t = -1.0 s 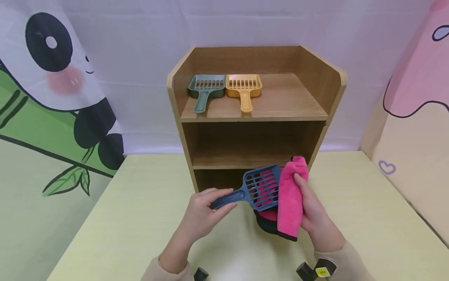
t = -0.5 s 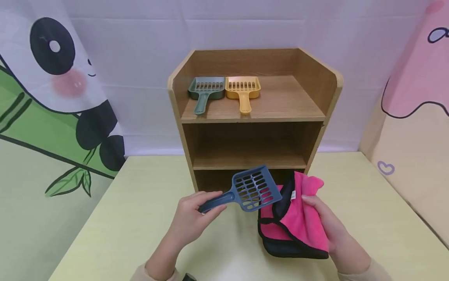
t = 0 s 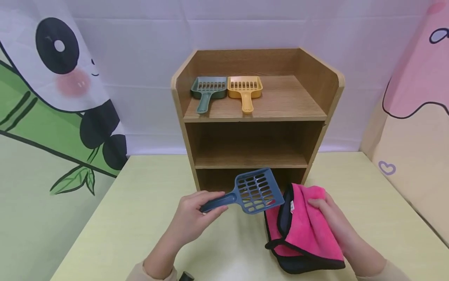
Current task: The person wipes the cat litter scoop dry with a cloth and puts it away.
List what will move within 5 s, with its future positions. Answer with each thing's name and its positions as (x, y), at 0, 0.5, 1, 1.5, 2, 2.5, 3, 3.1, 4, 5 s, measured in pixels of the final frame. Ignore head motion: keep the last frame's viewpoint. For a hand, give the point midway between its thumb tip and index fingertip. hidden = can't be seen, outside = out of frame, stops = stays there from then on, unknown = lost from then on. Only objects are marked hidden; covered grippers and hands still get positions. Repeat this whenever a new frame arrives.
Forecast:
blue litter scoop: (249, 194) (257, 192) (257, 186) (267, 178) (272, 165) (284, 142) (287, 112) (286, 109) (285, 102) (281, 90)
pink cloth with black trim: (302, 228) (310, 244) (319, 230) (332, 233) (326, 228) (328, 226) (329, 234) (330, 231) (328, 226) (325, 225)
left hand: (220, 201) (225, 200) (225, 195) (234, 187) (240, 176) (250, 156) (270, 125) (273, 123) (287, 128) (284, 113)

